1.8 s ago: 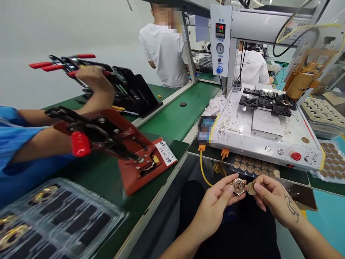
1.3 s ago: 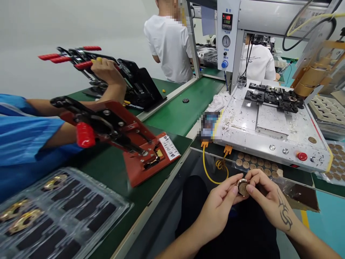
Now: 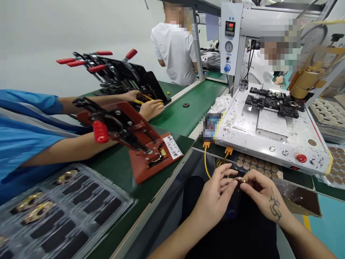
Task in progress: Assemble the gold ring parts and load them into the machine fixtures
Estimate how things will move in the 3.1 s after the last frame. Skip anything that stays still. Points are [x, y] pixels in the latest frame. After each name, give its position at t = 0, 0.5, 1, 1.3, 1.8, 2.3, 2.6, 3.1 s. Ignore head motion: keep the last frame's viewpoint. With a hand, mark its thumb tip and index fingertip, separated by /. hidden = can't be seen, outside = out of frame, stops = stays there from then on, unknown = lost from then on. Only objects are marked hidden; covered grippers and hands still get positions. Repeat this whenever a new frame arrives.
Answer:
gold ring case: [239, 181] [231, 184] [212, 181] [198, 159] [177, 155] [162, 153] [151, 160] [149, 165]
gold ring case: [156, 160] [156, 160] [156, 160] [156, 160] [156, 160] [151, 158] [104, 176] [9, 249]
round bronze disc: [239, 181] [231, 184] [209, 185] [180, 171] [157, 164] [146, 158] [135, 165] [79, 191]
red-handled toggle press lever: [100, 132] [100, 132] [100, 132] [103, 139] [77, 84] [77, 84] [77, 84] [77, 75]
left hand: [234, 181]/[233, 166] [234, 188]/[233, 188] [214, 185]/[215, 183] [118, 137]/[121, 156] [53, 108]/[68, 118] [156, 163]/[154, 160] [102, 184]/[105, 175] outside/[14, 236]
right hand: [241, 184]/[242, 187] [234, 185]/[231, 185] [218, 187]/[206, 179] [204, 165]/[195, 154] [179, 158]/[175, 153] [163, 156]/[163, 155] [148, 167]/[147, 161] [40, 46]/[73, 80]

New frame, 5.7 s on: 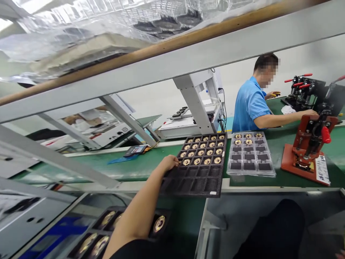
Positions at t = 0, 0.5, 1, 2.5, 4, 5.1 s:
gold ring case: [249, 142] [249, 142] [288, 147] hidden hidden hidden
left hand: [184, 161]/[182, 158] [242, 140]/[241, 137] [283, 146]/[283, 148] unknown

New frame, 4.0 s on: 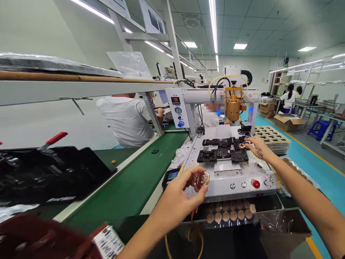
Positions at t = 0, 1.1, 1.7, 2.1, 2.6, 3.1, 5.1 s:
gold ring case: [243, 145] [239, 137] stops
gold ring case: [203, 179] [205, 244] [200, 254] [200, 256] [203, 258] [205, 254] outside
round bronze disc: hidden hidden [218, 238] [214, 247] outside [206, 256] outside
left hand: [202, 187]/[205, 175] [203, 242]/[209, 227] [194, 255]/[204, 235] [195, 257]/[204, 237] outside/[206, 239] outside/[208, 241] outside
right hand: [246, 145]/[247, 146] [241, 196]/[241, 194] [218, 233]/[223, 237] [215, 240]/[222, 249] [208, 249]/outside [209, 251]/outside outside

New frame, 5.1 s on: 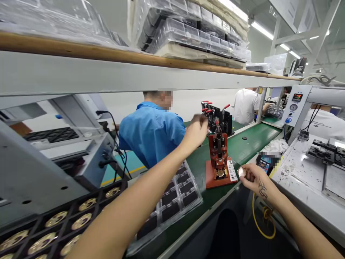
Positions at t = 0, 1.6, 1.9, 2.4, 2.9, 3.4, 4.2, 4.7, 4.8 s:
gold ring case: [220, 173] [94, 219] outside outside outside hidden hidden hidden hidden
gold ring case: [242, 172] [222, 176] stops
gold ring case: hidden [142, 193] [142, 193] [144, 190] [190, 173] [309, 206] outside outside outside
red-handled toggle press lever: [217, 124] [223, 135] [223, 149] [223, 149] [223, 149] [223, 149] hidden hidden hidden
left hand: [210, 122]/[212, 125] [93, 223]/[91, 220] outside [147, 194]/[148, 194] [186, 174]/[187, 176] [300, 206]/[309, 211] outside outside outside
right hand: [243, 177]/[241, 171] [223, 130]/[215, 129] [219, 163]/[213, 160] [245, 202]/[239, 189] unknown

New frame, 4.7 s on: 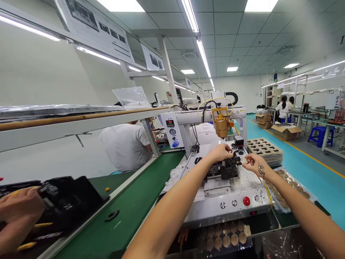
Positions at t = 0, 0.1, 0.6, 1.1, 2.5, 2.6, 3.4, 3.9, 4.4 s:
gold ring case: [231, 151] [224, 147] [189, 170] [190, 220] [239, 240] [237, 242] outside outside outside
gold ring case: [244, 160] [237, 158] [231, 160] [230, 152] stops
round bronze disc: hidden hidden hidden hidden [260, 240] [254, 241] outside outside outside
left hand: [234, 155]/[232, 153] [230, 154]/[229, 151] [198, 176]/[200, 169] [199, 228]/[201, 212] [245, 255]/[246, 241] outside/[242, 240] outside/[218, 250] outside/[217, 255] outside/[221, 256]
right hand: [241, 164]/[244, 161] [236, 161]/[238, 159] [231, 161]/[232, 160] [251, 178]/[253, 177] [263, 239]/[262, 237] [256, 239]/[256, 236] [229, 258]/outside outside outside

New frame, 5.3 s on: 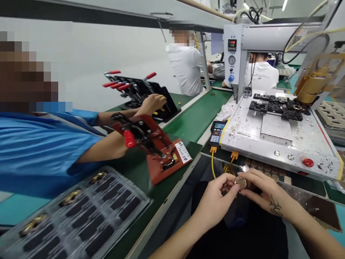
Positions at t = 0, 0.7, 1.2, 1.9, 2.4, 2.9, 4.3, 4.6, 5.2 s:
gold ring case: [240, 183] [204, 156] [177, 155] [164, 164] stops
gold ring case: [169, 163] [169, 163] [166, 163] [103, 184] [87, 223] [75, 255] hidden hidden hidden
gold ring case: [98, 177] [98, 177] [98, 177] [98, 177] [98, 177] [98, 177] [89, 181] [129, 163] [246, 158]
round bronze disc: hidden hidden [156, 166] [77, 193] outside outside hidden hidden hidden
round bronze disc: [240, 183] [174, 170] [153, 164] [142, 172] [98, 197] hidden hidden hidden hidden
red-handled toggle press lever: [129, 138] [117, 131] [106, 102] [106, 102] [91, 91] [121, 140] stops
left hand: [242, 185]/[241, 188] [109, 105]/[107, 132] [157, 168]/[152, 172] [86, 197]/[89, 187] outside/[41, 237] outside [90, 173]/[85, 171] [113, 172]/[114, 173] [248, 164]/[253, 166]
right hand: [243, 192]/[237, 175] [202, 164]/[199, 152] [178, 161]/[177, 156] [165, 170]/[158, 166] [51, 59]/[68, 80] [121, 161]/[112, 167] unknown

